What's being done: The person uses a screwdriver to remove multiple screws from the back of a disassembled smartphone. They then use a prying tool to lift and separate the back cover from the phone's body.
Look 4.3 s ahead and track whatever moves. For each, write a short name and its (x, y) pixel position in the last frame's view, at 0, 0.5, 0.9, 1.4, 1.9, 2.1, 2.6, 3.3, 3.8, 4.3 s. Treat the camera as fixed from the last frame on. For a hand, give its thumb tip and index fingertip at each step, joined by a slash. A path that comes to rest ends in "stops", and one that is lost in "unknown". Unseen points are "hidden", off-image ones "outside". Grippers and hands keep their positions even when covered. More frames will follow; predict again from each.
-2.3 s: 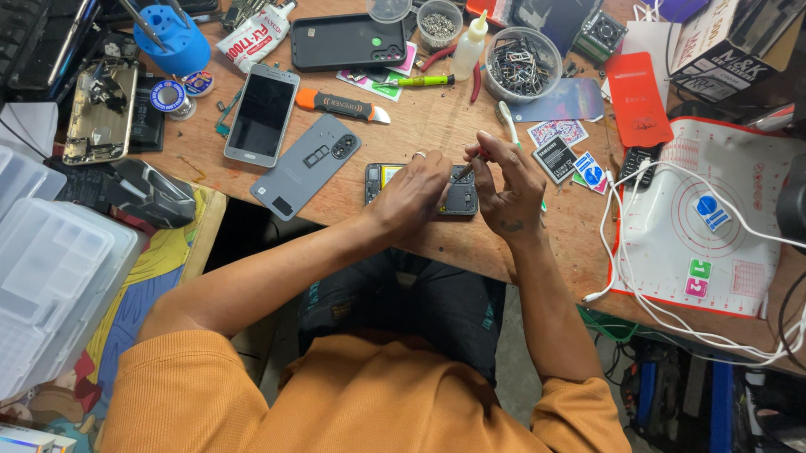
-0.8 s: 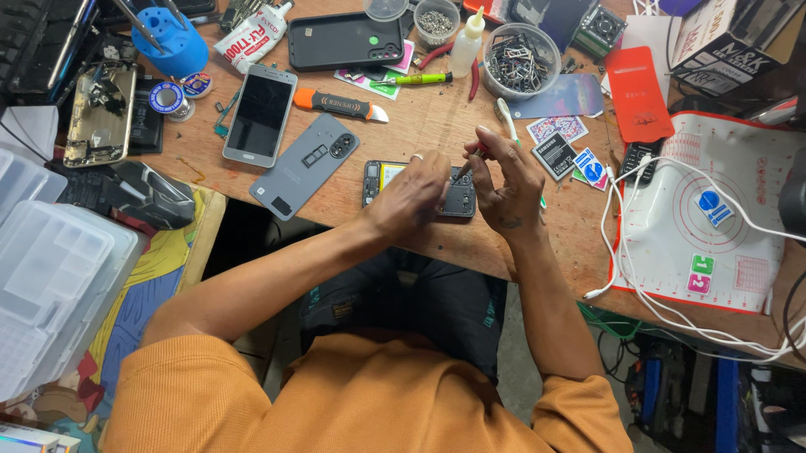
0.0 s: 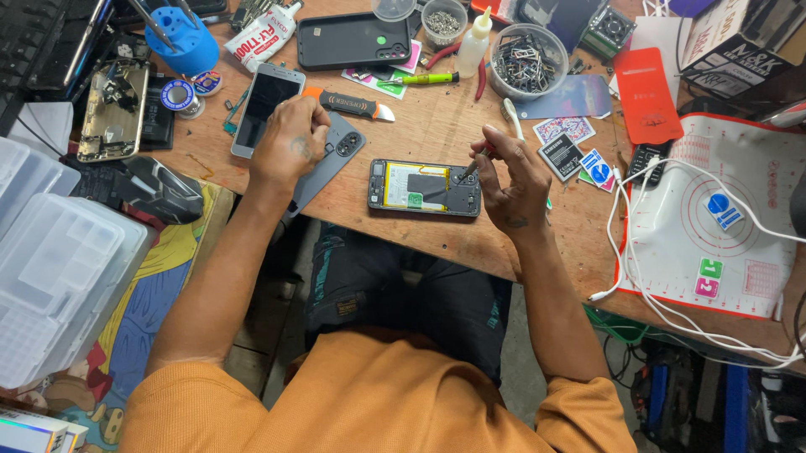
left hand: (324, 125)/(320, 122) (333, 126)/(317, 126) (406, 163)/(392, 144) (458, 220)/(452, 169) (460, 219)/(452, 168) (461, 219)/(453, 169) (470, 205)/(468, 180) (469, 194)/(470, 185) stops
right hand: (481, 155)/(486, 126) (482, 155)/(488, 126) (471, 161)/(480, 126) (476, 174)/(491, 143) (467, 178)/(487, 150) (476, 175)/(482, 153) (488, 168)/(494, 145) (482, 171)/(492, 148) (483, 172)/(495, 148) (476, 186)/(489, 156)

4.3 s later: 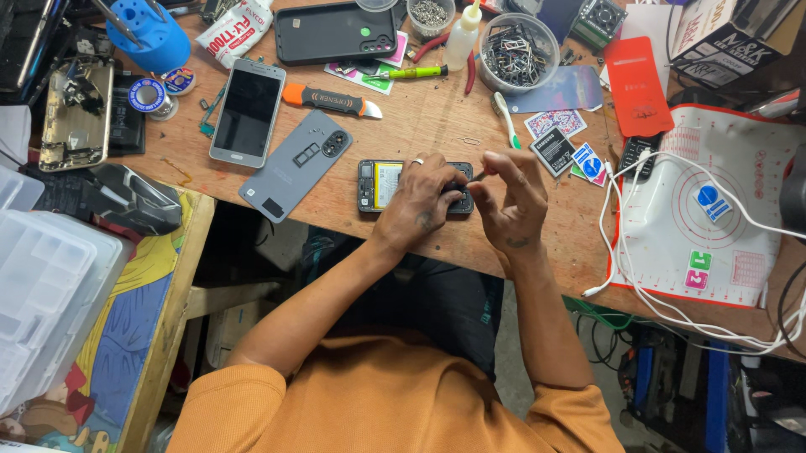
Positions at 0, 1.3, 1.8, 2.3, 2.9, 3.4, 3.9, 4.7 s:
red-handled precision screwdriver: (482, 175) (487, 172) (490, 172) (503, 169) (491, 172) (489, 172) (493, 171) (497, 173)
left hand: (459, 193)/(464, 184) (464, 191)/(461, 187) (463, 199)/(477, 166) (459, 196)/(463, 180) (453, 193)/(461, 176) (455, 195)/(462, 179) stops
right hand: (473, 188)/(488, 158) (484, 173)/(500, 143) (490, 173)/(504, 145) (514, 166)/(534, 136) (493, 171)/(509, 142) (481, 182)/(497, 153) (502, 169)/(520, 139) (507, 169)/(525, 140)

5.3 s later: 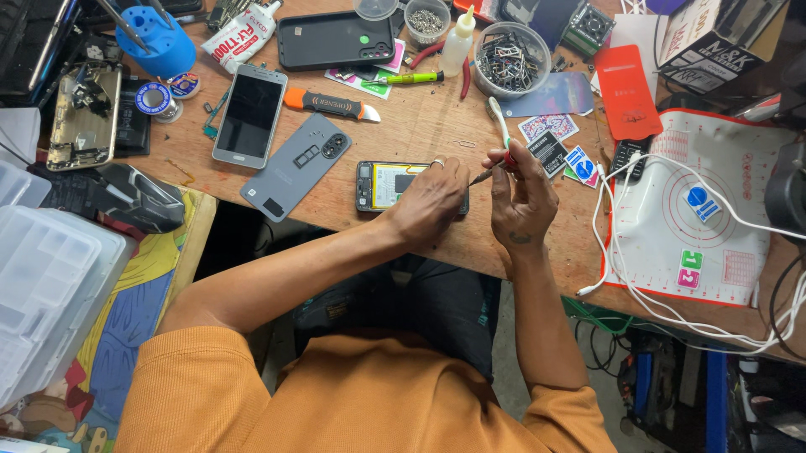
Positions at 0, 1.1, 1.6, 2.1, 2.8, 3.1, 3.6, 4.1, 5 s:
left hand: (449, 205)/(456, 186) (307, 129)/(302, 124) (425, 182)/(419, 166) (468, 212)/(458, 167) stops
right hand: (496, 170)/(512, 141) (501, 168)/(518, 139) (505, 165)/(523, 138) (495, 163)/(510, 135) (473, 164)/(484, 139) (469, 174)/(482, 147) (477, 167)/(490, 142) (489, 165)/(499, 140) (476, 171)/(492, 143)

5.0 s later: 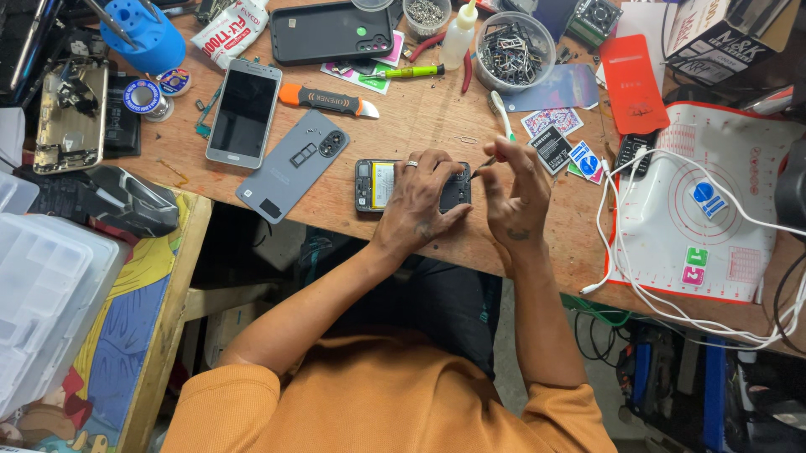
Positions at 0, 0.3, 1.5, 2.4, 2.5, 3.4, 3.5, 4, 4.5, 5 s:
red-handled precision screwdriver: (486, 165) (486, 165) (485, 167) (494, 165) (495, 165) (504, 167) (504, 167) (503, 167) (501, 167) (494, 162)
left hand: (470, 212)/(462, 169) (471, 213)/(461, 171) (469, 211)/(462, 170) (460, 196)/(470, 165) (459, 200)/(466, 168) (458, 199)/(465, 169) (459, 201)/(464, 169) (382, 143)/(373, 148) (304, 133)/(299, 124) (426, 182)/(413, 148)
right hand: (479, 170)/(496, 142) (484, 167)/(503, 134) (479, 168)/(495, 142) (481, 167)/(500, 140) (485, 166)/(505, 139) (510, 163)/(535, 136) (508, 162)/(533, 135) (507, 163)/(534, 136) (504, 163)/(530, 137) (494, 160)/(519, 130)

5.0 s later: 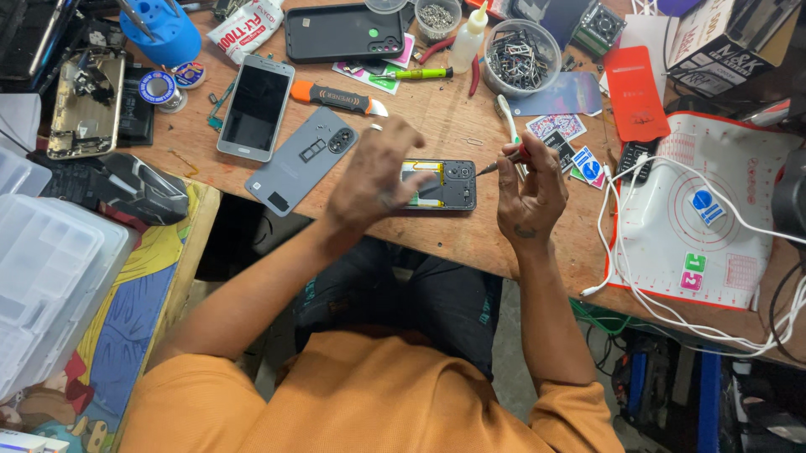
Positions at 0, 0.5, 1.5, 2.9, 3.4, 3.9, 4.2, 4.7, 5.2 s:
left hand: (433, 180)/(421, 147) (468, 219)/(454, 160) (472, 220)/(452, 160) (472, 220)/(455, 162) (477, 216)/(456, 161) (468, 222)/(460, 157) (466, 228)/(466, 160) (478, 207)/(472, 168) (474, 198)/(472, 171)
right hand: (501, 161)/(526, 131) (489, 154)/(507, 123) (480, 157)/(486, 138) (484, 158)/(493, 135) (494, 165)/(499, 141) (475, 167)/(495, 142) (487, 170)/(502, 143) (474, 173)/(492, 146) (475, 170)/(495, 140)

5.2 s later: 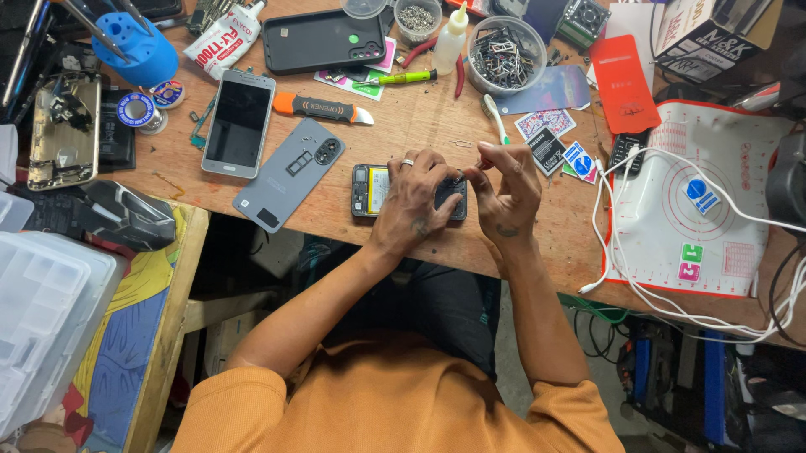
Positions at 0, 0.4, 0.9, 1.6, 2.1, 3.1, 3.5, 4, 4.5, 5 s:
red-handled precision screwdriver: (476, 170) (477, 167) (482, 165) (489, 164) (492, 163) (492, 158) (618, 346) (564, 288) (519, 240) (491, 174)
left hand: (462, 201)/(458, 174) (461, 202)/(455, 176) (461, 201)/(455, 176) (454, 185)/(451, 180) (448, 184)/(451, 173) (341, 141)/(334, 140) (292, 144)/(293, 131) (316, 158)/(326, 152) (377, 196)/(380, 177) (431, 227)/(422, 170)
right hand: (461, 174)/(479, 143) (463, 172)/(485, 138) (476, 166)/(499, 133) (484, 163)/(508, 130) (486, 161)/(510, 128) (485, 160)/(513, 124) (578, 234)/(589, 215) (486, 280)/(478, 251) (506, 232)/(495, 193) (510, 162)/(484, 168)

